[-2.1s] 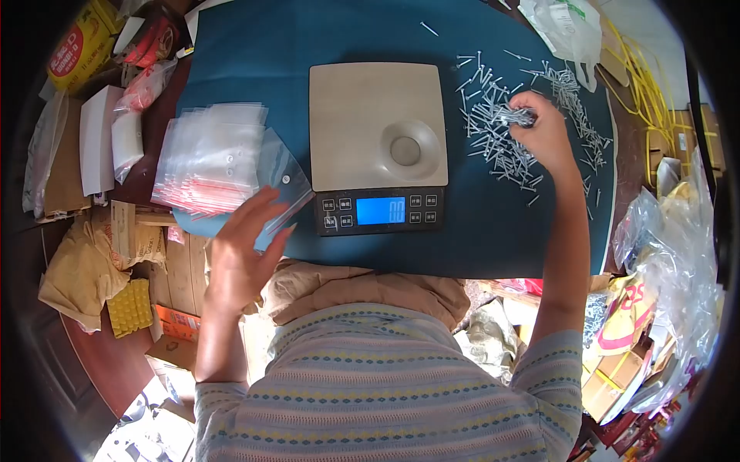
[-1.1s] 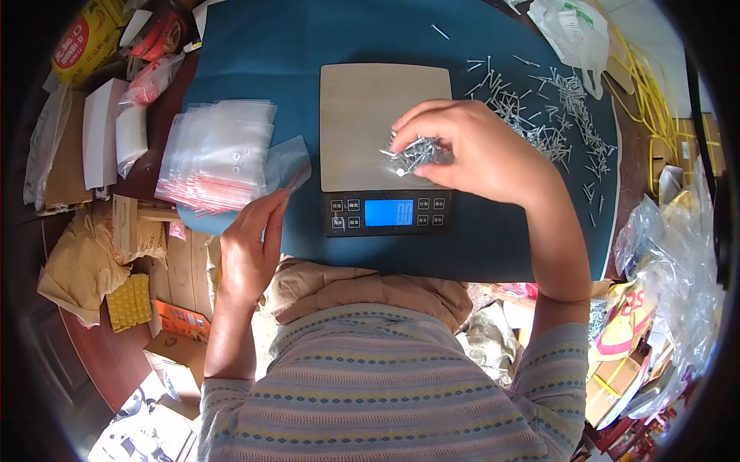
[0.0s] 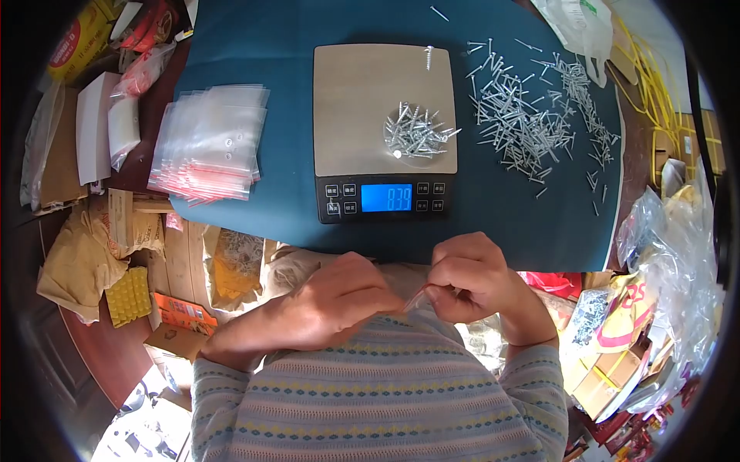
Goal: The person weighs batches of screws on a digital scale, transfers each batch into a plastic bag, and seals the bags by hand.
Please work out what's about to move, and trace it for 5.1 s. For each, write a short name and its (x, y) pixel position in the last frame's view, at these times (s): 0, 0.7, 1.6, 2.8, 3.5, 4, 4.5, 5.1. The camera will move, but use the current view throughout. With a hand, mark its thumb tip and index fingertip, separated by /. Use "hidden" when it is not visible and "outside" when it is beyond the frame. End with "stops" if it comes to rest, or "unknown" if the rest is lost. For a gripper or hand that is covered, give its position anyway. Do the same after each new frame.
small translucent plastic cup: (415, 133) (415, 133) (415, 133) (415, 133) (419, 141) (429, 198) (422, 122) (422, 122)
clear zip bag: (407, 291) (374, 265) (332, 237) (340, 238) (356, 213) (388, 203) (384, 193) (382, 225)
batch of silver screws: (416, 132) (416, 132) (416, 132) (416, 132) (414, 138) (399, 163) (380, 195) (369, 215)
left hand: (396, 319)/(390, 307) (368, 306)/(327, 306) (345, 282)/(296, 288) (335, 298)/(300, 279) (359, 251)/(354, 238) (400, 236)/(418, 224) (365, 210)/(363, 203) (378, 236)/(381, 231)
right hand: (424, 287)/(439, 289) (450, 185)/(456, 173) (503, 124)/(505, 107) (487, 128)/(495, 105) (407, 177)/(431, 107) (440, 206)/(410, 178) (419, 178)/(437, 124) (389, 240)/(418, 233)

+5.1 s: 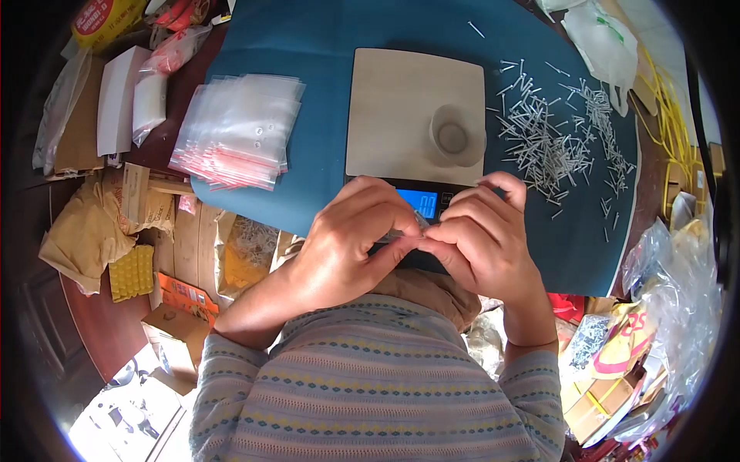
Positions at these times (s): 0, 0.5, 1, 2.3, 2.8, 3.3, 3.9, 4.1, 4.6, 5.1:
clear zip bag: (410, 229) (392, 236) (258, 254) hidden hidden hidden hidden hidden hidden hidden
clear zip bag: hidden hidden hidden (305, 133) (304, 131) (310, 142) (313, 129) (335, 165) (426, 285) (456, 306)
batch of silver screws: (400, 218) (389, 232) hidden hidden hidden hidden hidden hidden hidden hidden
batch of silver screws: hidden hidden hidden (495, 119) (457, 137) stops
left hand: (404, 240)/(409, 234) (351, 259)/(343, 254) (248, 247)/(246, 231) (301, 158)/(297, 117) (297, 165)/(292, 125) (289, 179)/(301, 161) (258, 174)/(274, 145) (283, 191)/(310, 160) (420, 306)/(414, 294) (413, 318)/(413, 309)
right hand: (415, 245)/(444, 240) (431, 276)/(441, 244) (529, 183)/(569, 142) (507, 78)/(483, 88) (541, 109)/(512, 118) (544, 153)/(530, 147) (542, 125)/(540, 108) (537, 125)/(538, 101) (435, 291)/(435, 271) (468, 271)/(479, 275)

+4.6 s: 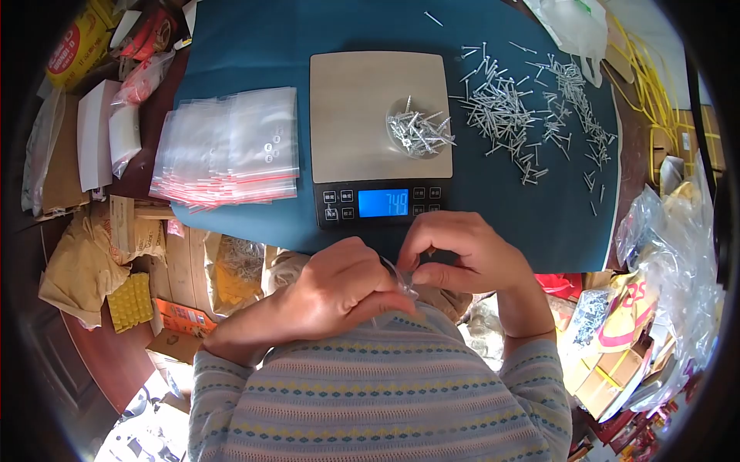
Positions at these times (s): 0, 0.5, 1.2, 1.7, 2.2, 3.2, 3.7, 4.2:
small translucent plastic cup: (417, 128) (417, 128) (417, 128) (437, 160) (446, 127) (416, 136) stops
clear zip bag: (401, 284) (434, 302) (401, 243) (384, 199) (386, 179) (376, 225) (259, 261) hidden
batch of silver screws: (419, 131) (419, 131) (419, 131) (440, 157) (381, 176) (381, 222) (254, 259) hidden
left hand: (398, 305)/(389, 294) (393, 317)/(388, 309) (370, 286)/(372, 277) (375, 225)/(390, 212) (379, 216)/(392, 203) (357, 228)/(356, 222) (220, 277)/(222, 271) (237, 245)/(237, 233)
right hand: (410, 289)/(409, 268) (442, 266)/(456, 267) (430, 165)/(455, 101) (435, 193)/(427, 127) (449, 151)/(459, 85) (394, 237)/(432, 231) (483, 176)/(517, 121) (474, 104)/(490, 77)

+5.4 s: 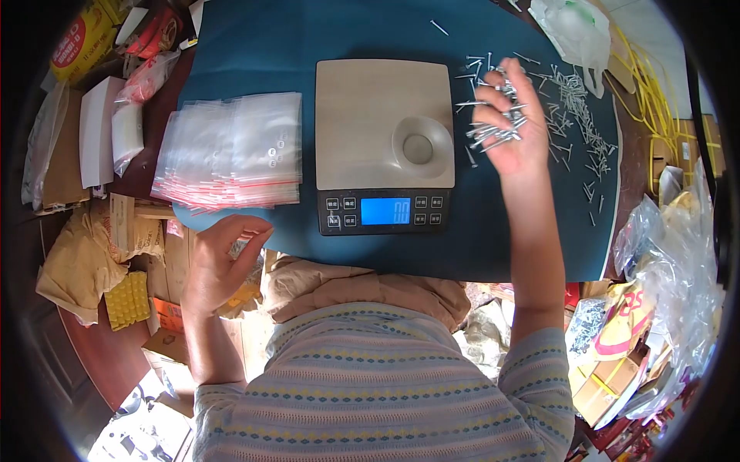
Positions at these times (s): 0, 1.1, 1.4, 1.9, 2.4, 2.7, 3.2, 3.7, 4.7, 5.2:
small translucent plastic cup: (421, 146) (421, 146) (421, 146) (421, 146) (421, 146) (421, 146) (421, 146) (431, 203) (461, 188) (417, 149)
clear zip bag: (269, 148) (269, 148) (276, 153) (278, 153) (385, 273) (417, 289) (397, 256) (387, 215) (395, 202) (390, 212)
batch of silver screws: (497, 113) (421, 144) (421, 144) (421, 144) (421, 144) (421, 144) (421, 144) (431, 202) (390, 200) (390, 214)
left hand: (262, 236)/(263, 226) (270, 200)/(282, 178) (265, 193)/(278, 176) (259, 179)/(260, 172) (390, 316)/(378, 305) (397, 327)/(390, 314) (383, 305)/(383, 299) (384, 248)/(398, 234) (386, 236)/(399, 227) (375, 233)/(370, 223)
right hand: (515, 64)/(507, 72) (511, 102)/(524, 86) (434, 101)/(425, 89) (485, 126)/(475, 112) (391, 288)/(401, 273) (429, 294)/(444, 292) (409, 187)/(448, 113) (435, 230)/(420, 189) (458, 212)/(454, 158) (427, 195)/(439, 198)

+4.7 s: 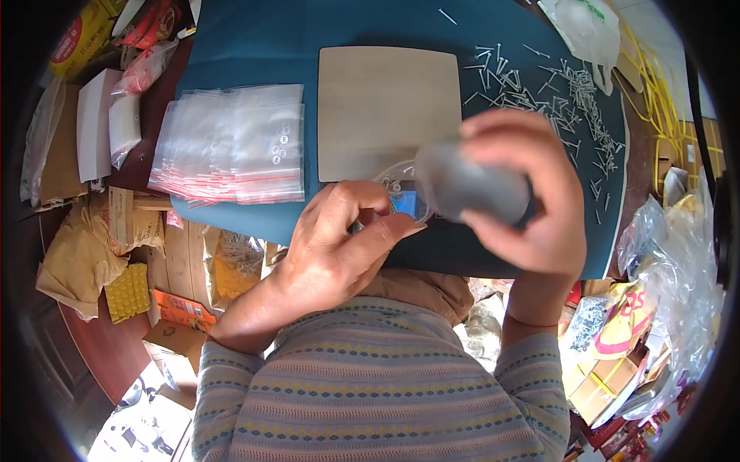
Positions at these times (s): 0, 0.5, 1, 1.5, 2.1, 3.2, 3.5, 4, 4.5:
small translucent plastic cup: (474, 185) (424, 141) stops
clear zip bag: (402, 196) (397, 208) (409, 239) (348, 256) (240, 268) hidden hidden hidden hidden
batch of silver screws: (397, 194) (397, 209) (369, 226) (341, 244) hidden hidden hidden hidden hidden
batch of silver screws: hidden hidden hidden hidden hidden (554, 121) (516, 118) (422, 143) (422, 143)
left hand: (391, 232)/(406, 223) (381, 229)/(376, 219) (393, 257)/(398, 253) (305, 295)/(296, 288) (234, 252)/(234, 239) (271, 238)/(272, 220) (279, 240)/(279, 221) (279, 236)/(280, 219) (266, 183)/(279, 162)
right hand: (469, 209)/(469, 152) (436, 190)/(449, 193) (388, 270)/(432, 260) (481, 171)/(485, 157) (557, 72)/(566, 69) (569, 92)/(551, 90) (543, 70)/(517, 78) (416, 116)/(433, 115) (505, 104)/(483, 113)

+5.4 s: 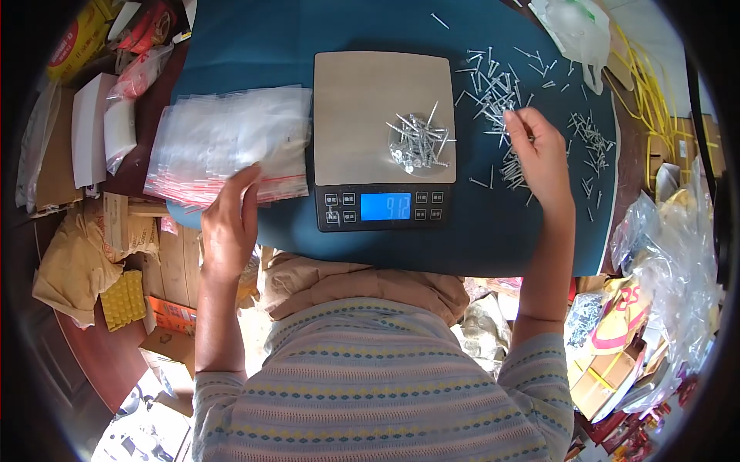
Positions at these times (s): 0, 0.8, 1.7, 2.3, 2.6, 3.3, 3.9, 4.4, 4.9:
small translucent plastic cup: (419, 143) (419, 143) (419, 143) (419, 143) (419, 143) (419, 143) (419, 143) (422, 147) (433, 202)
clear zip bag: (277, 144) (273, 143) (368, 263) (359, 260) (372, 266) (414, 296) (435, 345) (357, 225) (395, 213)
batch of silver screws: (417, 142) (417, 142) (417, 142) (417, 142) (417, 142) (417, 142) (417, 142) (423, 146) (422, 211)
left hand: (251, 189)/(252, 175) (233, 180)/(239, 163) (368, 285)/(357, 264) (361, 283)/(350, 262) (369, 289)/(360, 266) (408, 313)/(410, 279) (398, 370)/(395, 359) (350, 253)/(351, 248) (394, 242)/(410, 226)
right hand: (505, 119)/(513, 130) (422, 128)/(425, 116) (443, 141)/(448, 117) (480, 182)/(488, 175) (493, 171)/(504, 167) (418, 279)/(425, 264) (460, 370)/(463, 346) (404, 182)/(443, 109) (441, 218)/(415, 189)

